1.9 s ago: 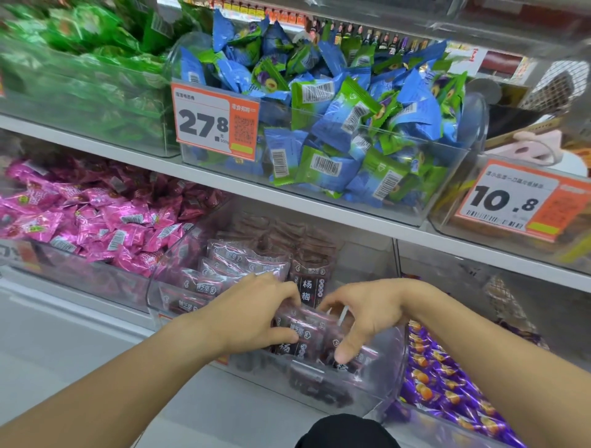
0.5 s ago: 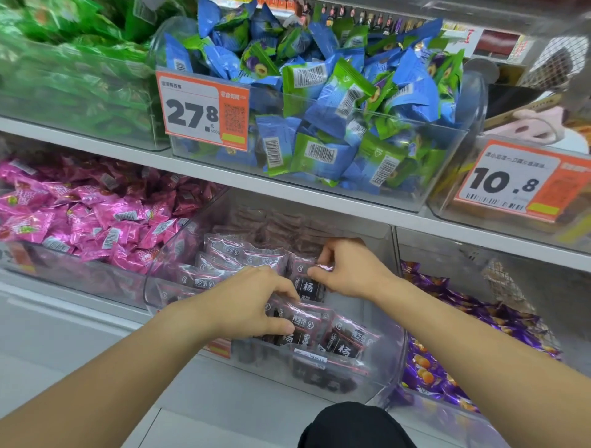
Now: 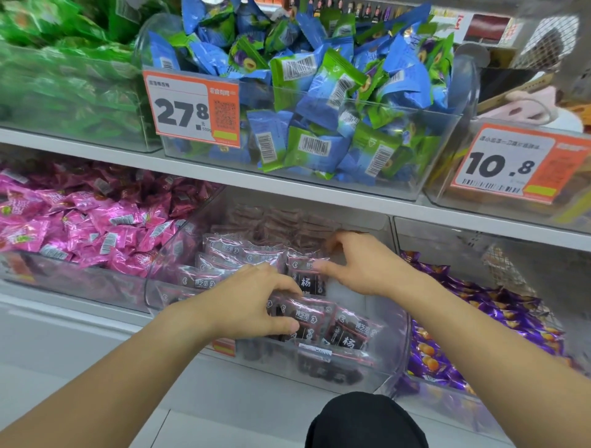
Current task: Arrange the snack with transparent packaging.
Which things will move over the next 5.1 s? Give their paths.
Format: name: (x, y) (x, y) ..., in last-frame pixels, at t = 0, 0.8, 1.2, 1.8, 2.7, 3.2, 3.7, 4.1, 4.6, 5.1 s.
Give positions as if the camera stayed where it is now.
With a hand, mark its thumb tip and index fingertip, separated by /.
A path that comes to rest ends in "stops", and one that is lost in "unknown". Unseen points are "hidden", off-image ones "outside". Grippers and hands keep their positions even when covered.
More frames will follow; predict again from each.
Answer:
clear packet of dark dried bayberry: (306, 319) (306, 299) (307, 291) (301, 285) (298, 281) hidden hidden hidden hidden hidden
clear packet of dark dried bayberry: (332, 364) (332, 364) (332, 364) (332, 364) (310, 331) (308, 333) (310, 327) (304, 335) (298, 332) hidden
clear packet of dark dried bayberry: (352, 332) (352, 332) (352, 332) (352, 332) (352, 332) (352, 332) (352, 332) (347, 336) (354, 319) (292, 337)
left hand: (302, 321)/(306, 289) (309, 295)/(300, 266) (297, 296)/(294, 261) (290, 306)/(287, 267) (263, 323)/(269, 283) (267, 320)/(283, 280) (294, 302)/(299, 258) (320, 309)/(315, 293) (317, 302)/(305, 285) (293, 285)/(285, 292)
right hand: (312, 262)/(327, 252) (309, 315)/(310, 273) (314, 305)/(318, 266) (294, 317)/(320, 290) (305, 314)/(295, 291) (284, 324)/(284, 289) (302, 319)/(316, 287) (345, 325)/(344, 287) (361, 320)/(363, 297) (300, 342)/(300, 322)

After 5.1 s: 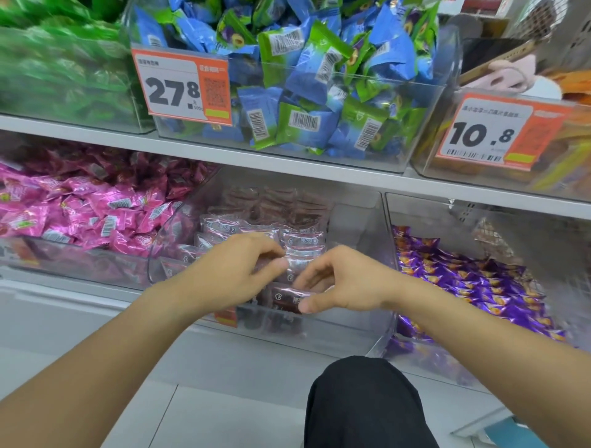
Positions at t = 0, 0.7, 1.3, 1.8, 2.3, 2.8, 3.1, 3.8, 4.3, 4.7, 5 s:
left hand: (288, 258)/(282, 266) (264, 280)/(276, 246) (279, 283)/(286, 264) (282, 284)/(282, 281) (282, 278)/(295, 258) (279, 273)/(266, 239) (283, 273)/(276, 238) (281, 260)/(275, 228) (286, 256)/(268, 219) (278, 246)/(264, 213) (250, 270)/(224, 224)
right hand: (297, 310)/(296, 292) (296, 289)/(300, 295) (295, 288)/(300, 295) (314, 264)/(310, 263) (308, 284)/(310, 285) (276, 291)/(287, 244) (259, 294)/(284, 233) (281, 281)/(304, 220) (276, 276)/(300, 210) (273, 260)/(271, 220) (262, 220)/(260, 219)

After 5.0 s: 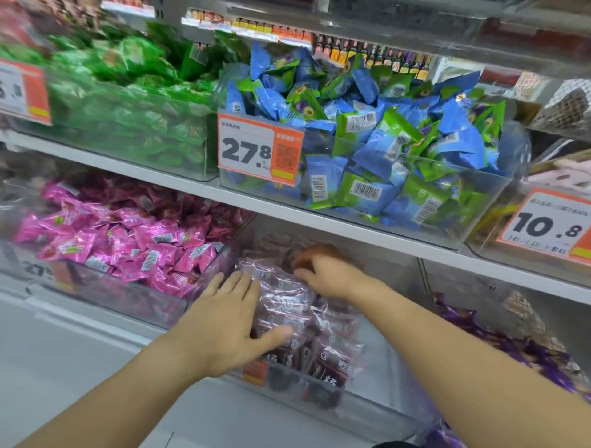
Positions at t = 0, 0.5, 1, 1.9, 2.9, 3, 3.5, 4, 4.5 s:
left hand: (289, 328)/(262, 272) (288, 333)/(263, 279) (285, 337)/(269, 288) (305, 343)/(295, 287) (304, 347)/(297, 291) (304, 347)/(297, 289) (307, 347)/(300, 279) stops
right hand: (297, 270)/(294, 269) (281, 287)/(296, 276) (307, 283)/(314, 260) (306, 294)/(301, 284) (303, 279)/(306, 280) (309, 275)/(312, 278) (308, 272)/(305, 267) (319, 279)/(321, 275) (303, 277)/(302, 273)

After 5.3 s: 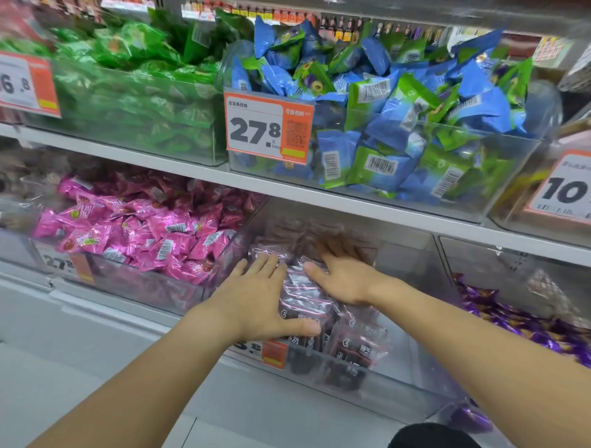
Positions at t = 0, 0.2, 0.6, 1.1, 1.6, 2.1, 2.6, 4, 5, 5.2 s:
clear packet of dark dried bayberry: (354, 352) (354, 352) (354, 352) (354, 352) (354, 352) (354, 352) (354, 352) (354, 352) (346, 340) (333, 342)
left hand: (316, 329)/(286, 259) (313, 325)/(287, 259) (311, 321)/(290, 262) (326, 325)/(296, 280) (332, 327)/(313, 272) (336, 325)/(325, 274) (330, 330)/(325, 273) (335, 329)/(326, 277) (343, 399)/(321, 346) (321, 369)/(297, 316)
right hand: (305, 265)/(311, 239) (309, 253)/(311, 233) (335, 311)/(335, 292) (324, 310)/(359, 268) (336, 265)/(350, 253) (355, 267)/(363, 268) (334, 283)/(379, 283) (332, 290)/(358, 280) (354, 334)/(353, 321) (340, 326)/(345, 331)

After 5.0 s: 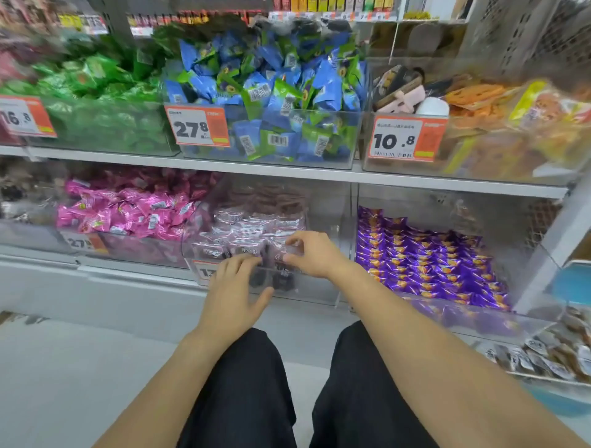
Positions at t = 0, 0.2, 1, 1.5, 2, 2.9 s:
left hand: (272, 288)/(261, 264) (260, 275)/(249, 251) (271, 260)/(270, 245) (263, 252)/(261, 254) (258, 255)/(259, 256) (254, 250)/(248, 230)
right hand: (285, 255)/(288, 249) (279, 253)/(284, 256) (280, 263)/(286, 257) (284, 264)/(285, 254) (285, 269)/(291, 271) (277, 250)/(285, 237)

